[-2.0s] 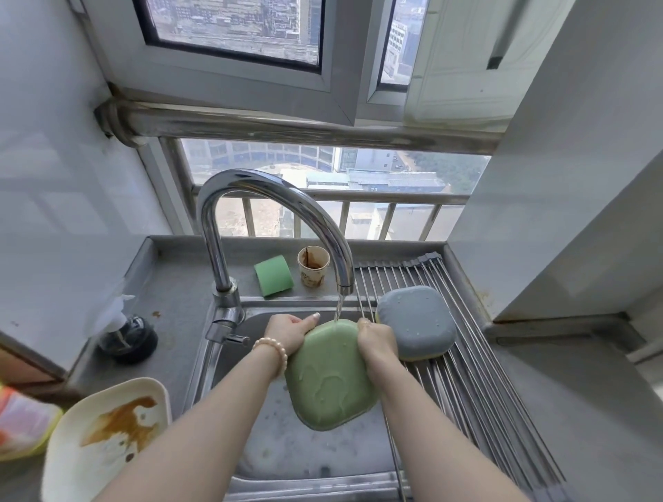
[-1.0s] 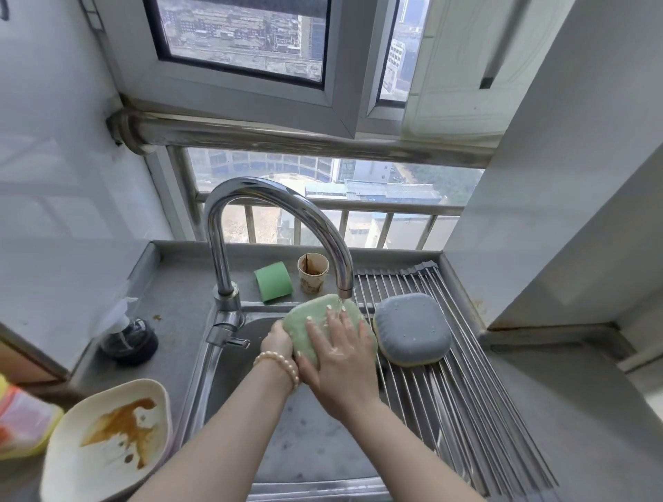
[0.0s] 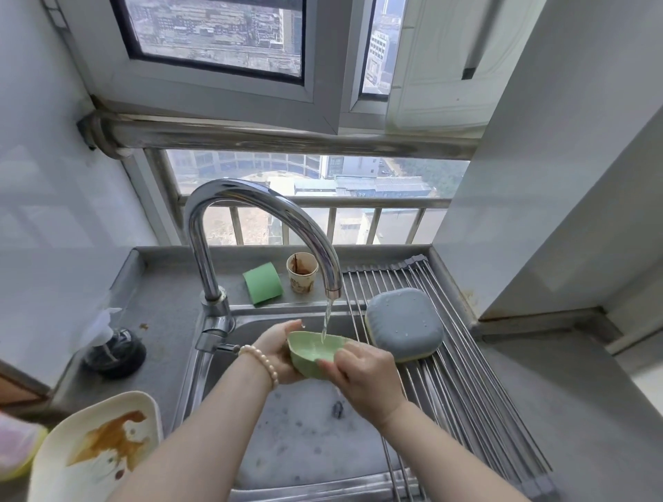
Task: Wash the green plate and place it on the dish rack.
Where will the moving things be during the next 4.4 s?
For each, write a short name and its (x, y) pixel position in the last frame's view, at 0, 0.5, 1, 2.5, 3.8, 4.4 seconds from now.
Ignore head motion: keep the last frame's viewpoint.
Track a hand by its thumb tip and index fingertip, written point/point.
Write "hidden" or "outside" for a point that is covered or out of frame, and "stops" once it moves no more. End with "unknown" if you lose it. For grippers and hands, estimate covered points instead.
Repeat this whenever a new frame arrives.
green square plate: (316, 353) (356, 335) (343, 334) (303, 326) (297, 329) (300, 337)
left hand: (305, 320)/(326, 346) (302, 319)/(336, 324) (286, 317)/(318, 317) (308, 364)/(313, 352) (283, 340)/(298, 340) (285, 340)/(300, 343)
right hand: (324, 347)/(346, 369) (300, 347)/(318, 312) (278, 345)/(299, 317) (313, 375)/(305, 388) (307, 383)/(308, 371) (334, 384)/(324, 375)

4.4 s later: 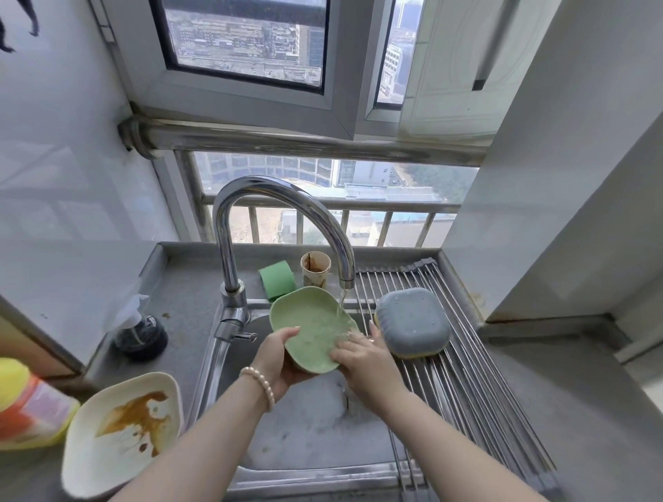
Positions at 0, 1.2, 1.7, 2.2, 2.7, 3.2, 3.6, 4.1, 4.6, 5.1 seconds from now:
green square plate: (313, 328) (318, 340) (335, 330) (314, 359) (326, 345) (355, 320) (346, 322) (327, 321) (348, 323) (321, 325)
left hand: (299, 330)/(313, 334) (296, 334)/(327, 341) (297, 321)/(328, 335) (312, 347)/(314, 356) (292, 360)/(302, 334) (310, 320)/(314, 310) (298, 308)/(322, 302) (286, 311)/(329, 317) (302, 300)/(328, 306) (272, 293)/(283, 321)
right hand: (344, 374)/(335, 365) (302, 348)/(333, 318) (297, 361)/(290, 336) (307, 368)/(324, 380) (314, 360)/(335, 387) (315, 320)/(347, 293) (299, 328)/(304, 303) (331, 319)/(337, 325) (313, 345)/(304, 313) (323, 381)/(303, 368)

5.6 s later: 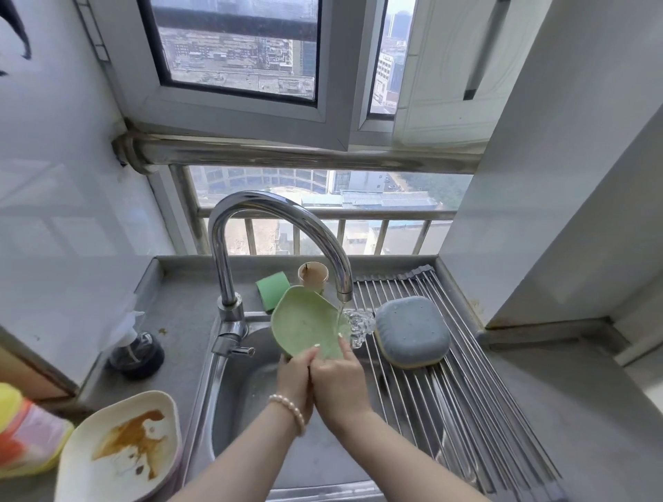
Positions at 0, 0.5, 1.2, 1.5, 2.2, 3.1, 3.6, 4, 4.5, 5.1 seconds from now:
green square plate: (310, 325) (310, 335) (326, 360) (335, 342) (340, 369) (324, 353) (322, 348) (331, 357) (346, 342) (353, 386)
left hand: (321, 350)/(320, 342) (300, 354)/(314, 350) (298, 342)/(313, 360) (325, 310)/(314, 326) (300, 309)/(311, 336) (318, 313)/(309, 331) (275, 318)/(295, 341) (307, 329)/(336, 366) (300, 329)/(321, 326) (264, 324)/(275, 364)
right hand: (315, 389)/(310, 378) (352, 369)/(344, 371) (329, 377)/(343, 363) (348, 320)/(353, 333) (343, 310)/(349, 336) (344, 299)/(353, 307) (343, 306)/(353, 319) (340, 321)/(363, 348) (305, 362)/(321, 330) (360, 358)/(356, 361)

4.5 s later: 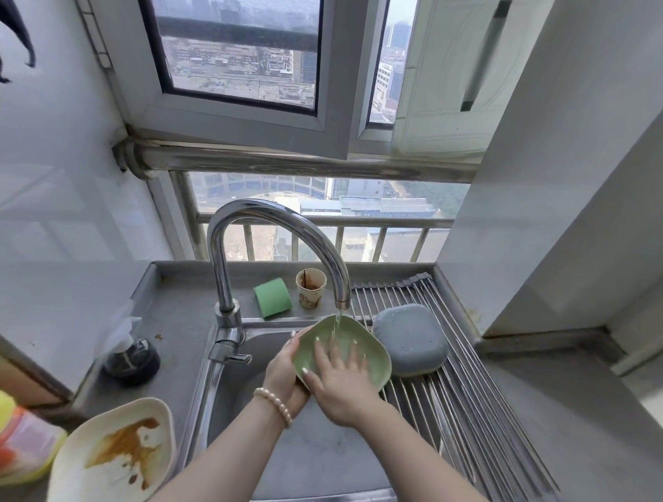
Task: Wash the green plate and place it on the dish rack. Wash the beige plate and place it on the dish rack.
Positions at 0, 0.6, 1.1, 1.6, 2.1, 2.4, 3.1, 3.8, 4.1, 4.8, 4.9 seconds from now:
green square plate: (343, 350) (350, 394) (399, 336) (408, 333) (405, 334) (410, 339) stops
beige square plate: (112, 453) (112, 453) (112, 453) (112, 453) (112, 453) (92, 478) (96, 445) (238, 404) (307, 396) (321, 367) (306, 370)
chrome faucet lever handle: (230, 355) (228, 355) (229, 348) (236, 347) (236, 347) (236, 347) (236, 347) (249, 338) (235, 348) stops
left hand: (297, 337)/(318, 333) (261, 331)/(272, 372) (290, 339)/(285, 353) (256, 378)/(251, 382) (156, 400)/(185, 387) (143, 417)/(161, 399) (167, 358)/(175, 363) (240, 355)/(240, 355) (296, 391)/(299, 381) (284, 340)/(297, 355) (275, 343)/(288, 358)
right hand: (302, 370)/(318, 338) (357, 366)/(353, 369) (426, 325)/(419, 326) (429, 329)/(467, 342) (398, 340)/(406, 341) (273, 386)/(278, 391) (255, 391)/(257, 407) (275, 391)/(287, 388) (325, 365)/(328, 363) (279, 400)/(278, 375) (298, 397)/(313, 380)

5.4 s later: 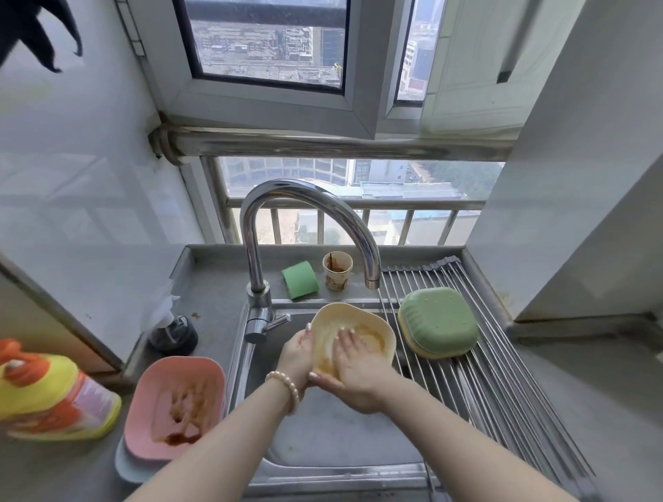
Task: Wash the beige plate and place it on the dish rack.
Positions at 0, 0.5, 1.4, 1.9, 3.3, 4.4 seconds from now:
beige square plate: (352, 342) (329, 338) (327, 356) (320, 363) (346, 370) (316, 361)
left hand: (310, 325)/(324, 339) (295, 317)/(311, 325) (299, 317)/(309, 332) (293, 345)/(299, 333) (309, 341)/(325, 338) (294, 335)/(304, 329)
right hand: (308, 378)/(335, 338) (307, 392)/(310, 364) (361, 398)/(369, 374) (339, 398)/(341, 404) (289, 410)/(303, 356) (341, 419)/(350, 411)

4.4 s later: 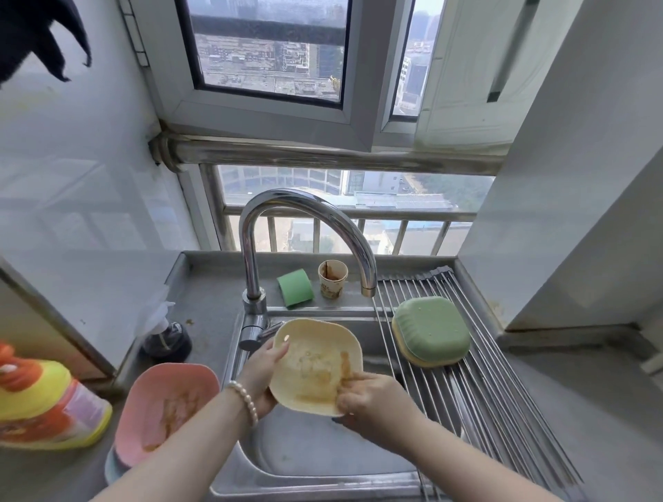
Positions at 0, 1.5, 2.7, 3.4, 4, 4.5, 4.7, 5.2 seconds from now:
beige square plate: (316, 366) (333, 360) (317, 352) (328, 354) (332, 359) (319, 371) (339, 373) (316, 388)
left hand: (290, 342)/(300, 337) (296, 326)/(310, 341) (289, 343)/(299, 348) (315, 318)/(308, 338) (300, 346)/(306, 353) (295, 381)/(313, 367) (312, 362)/(327, 359) (282, 346)/(297, 366)
right hand: (336, 427)/(345, 419) (312, 332)/(316, 317) (338, 320)/(352, 317) (336, 322)/(347, 311) (363, 315)/(359, 336) (342, 382)/(354, 400) (322, 373)/(330, 344) (328, 416)/(344, 416)

